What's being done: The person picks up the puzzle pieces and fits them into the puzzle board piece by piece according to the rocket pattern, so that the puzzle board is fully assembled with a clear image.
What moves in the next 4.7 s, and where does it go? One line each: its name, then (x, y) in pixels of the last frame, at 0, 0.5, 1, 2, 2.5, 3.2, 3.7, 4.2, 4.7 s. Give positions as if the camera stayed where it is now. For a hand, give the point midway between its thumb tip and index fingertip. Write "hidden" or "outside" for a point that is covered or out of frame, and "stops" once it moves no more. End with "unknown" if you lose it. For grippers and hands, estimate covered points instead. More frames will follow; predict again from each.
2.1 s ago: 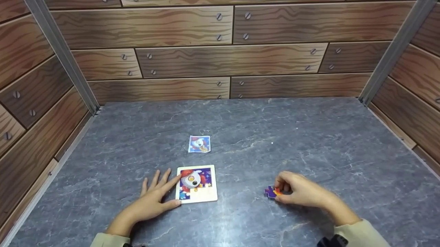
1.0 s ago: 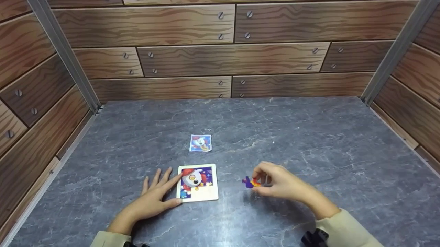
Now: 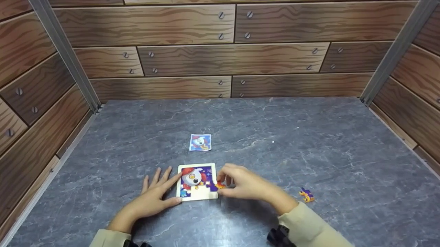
purple puzzle piece with red-orange patch: (216, 186) (204, 189) (198, 191) stops
right hand: (225, 189) (214, 191) (208, 193) (207, 189) (223, 186) (257, 181) (285, 181) (306, 187) (311, 196)

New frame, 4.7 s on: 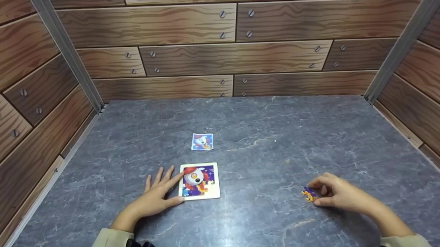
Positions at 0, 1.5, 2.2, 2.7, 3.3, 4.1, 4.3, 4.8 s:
purple puzzle piece with yellow flame: (310, 194) (315, 206) (315, 205) (311, 201) (283, 185) (230, 184) (221, 187) (212, 189)
right hand: (314, 196) (317, 196) (321, 208) (318, 204) (292, 190) (241, 188) (233, 190) (225, 191)

